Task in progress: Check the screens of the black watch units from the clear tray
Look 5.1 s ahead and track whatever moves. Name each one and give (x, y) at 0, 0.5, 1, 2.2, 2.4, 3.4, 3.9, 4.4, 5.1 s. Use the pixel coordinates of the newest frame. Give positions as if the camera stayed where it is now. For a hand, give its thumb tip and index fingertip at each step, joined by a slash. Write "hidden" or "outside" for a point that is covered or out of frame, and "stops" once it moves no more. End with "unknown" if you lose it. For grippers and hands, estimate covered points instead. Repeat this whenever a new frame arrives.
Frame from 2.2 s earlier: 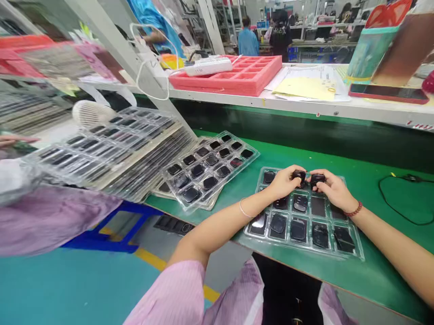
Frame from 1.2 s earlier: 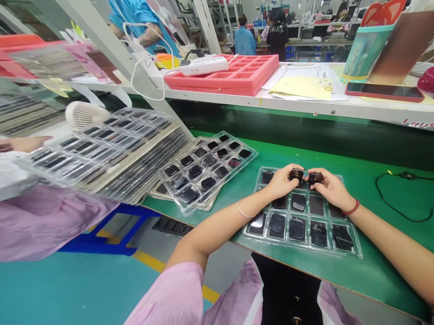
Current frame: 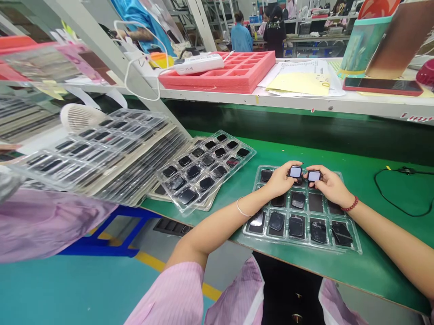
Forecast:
left hand: (293, 181)/(301, 165) (295, 178)/(301, 167) (295, 179)/(301, 167) (295, 181)/(301, 166) (296, 178)/(300, 167) stops

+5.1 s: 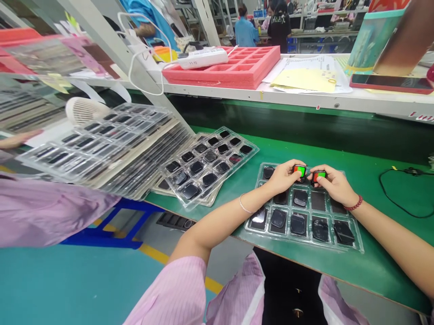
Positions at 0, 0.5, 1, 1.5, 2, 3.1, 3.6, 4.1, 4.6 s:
black watch unit: (300, 171) (299, 170) (300, 171) (302, 172) (302, 174) (298, 171) (299, 167) (296, 160) (293, 157)
black watch unit: (319, 176) (319, 175) (318, 176) (321, 175) (321, 177) (317, 172) (319, 168) (328, 158) (333, 159)
left hand: (302, 174)/(305, 167) (301, 176)/(305, 166) (301, 179)/(306, 166) (301, 177)/(308, 165) (303, 173)/(309, 169) (300, 178)/(306, 167) (302, 178)/(303, 159) (303, 166)/(299, 153) (287, 150)/(302, 160)
right hand: (315, 177)/(310, 172) (316, 180)/(311, 171) (315, 182)/(310, 170) (315, 180)/(311, 172) (316, 179)/(312, 177) (318, 181)/(310, 168) (313, 180)/(314, 159) (333, 157)/(319, 159) (339, 156)/(321, 162)

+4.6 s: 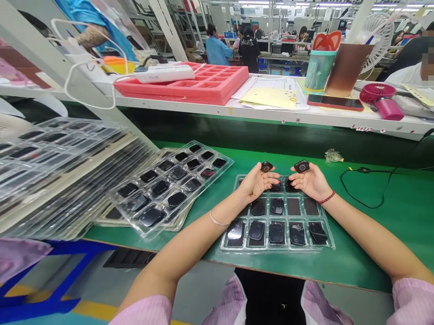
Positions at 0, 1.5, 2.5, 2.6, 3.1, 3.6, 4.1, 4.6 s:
black watch unit: (267, 167) (275, 178) stops
black watch unit: (302, 166) (292, 181) stops
left hand: (260, 161)/(275, 169) (275, 185)/(279, 168) (276, 186)/(281, 174) (276, 185)/(281, 174) (277, 182)/(281, 177) (277, 186)/(281, 177) stops
right hand: (306, 163)/(292, 170) (287, 188)/(285, 179) (287, 188)/(284, 181) (287, 189)/(285, 181) (288, 185)/(284, 181) (286, 190)/(283, 182) stops

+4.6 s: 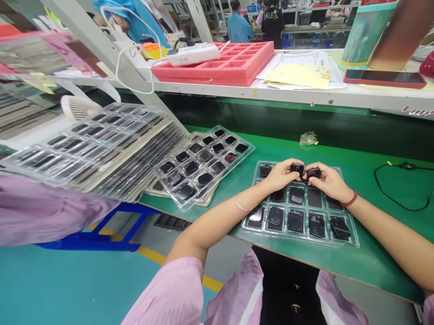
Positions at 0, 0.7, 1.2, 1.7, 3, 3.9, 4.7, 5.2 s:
black watch unit: (297, 170) (297, 168) (312, 185) outside (291, 167) (293, 170) stops
black watch unit: (314, 173) (313, 174) (313, 173) (313, 171) (321, 164) (315, 173) stops
left hand: (300, 175)/(304, 165) (296, 177)/(303, 161) (304, 207)/(321, 172) unknown
right hand: (309, 179)/(306, 170) (308, 181)/(305, 170) (309, 180)/(306, 171) (315, 166)/(304, 162) (317, 168)/(314, 156) (312, 179)/(306, 169) stops

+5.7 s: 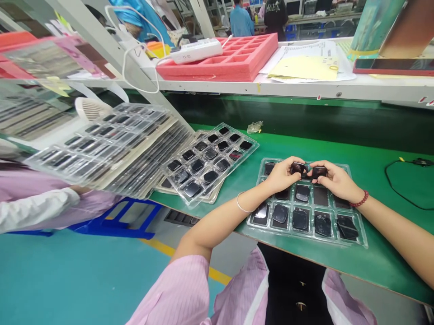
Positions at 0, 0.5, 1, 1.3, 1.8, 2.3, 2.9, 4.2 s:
black watch unit: (319, 172) (321, 171) (319, 165) (317, 170) (318, 171) (318, 171) (319, 166) (343, 180)
left hand: (299, 176)/(305, 164) (301, 176)/(305, 163) (301, 166)/(304, 153) (305, 172)/(306, 156) (306, 173)/(306, 160) (306, 173)/(306, 160) (303, 167)/(303, 158) (303, 170)/(305, 168)
right hand: (318, 179)/(311, 167) (317, 180)/(311, 167) (320, 168)/(314, 155) (315, 175)/(310, 165) (315, 178)/(309, 167) (315, 178)/(308, 167) (318, 169)/(313, 158) (339, 184)/(337, 186)

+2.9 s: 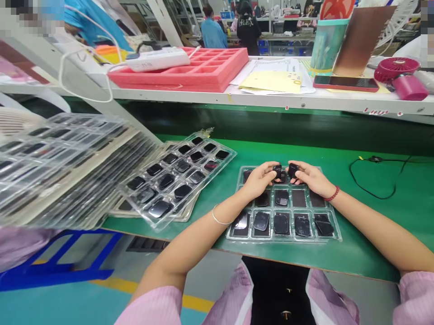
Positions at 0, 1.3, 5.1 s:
black watch unit: (277, 172) (277, 175) (296, 199)
black watch unit: (293, 171) (314, 180) (310, 178)
left hand: (279, 173)/(279, 164) (279, 176)/(281, 173) unknown
right hand: (293, 174)/(288, 163) (313, 185)/(312, 187) (261, 223)/(263, 216)

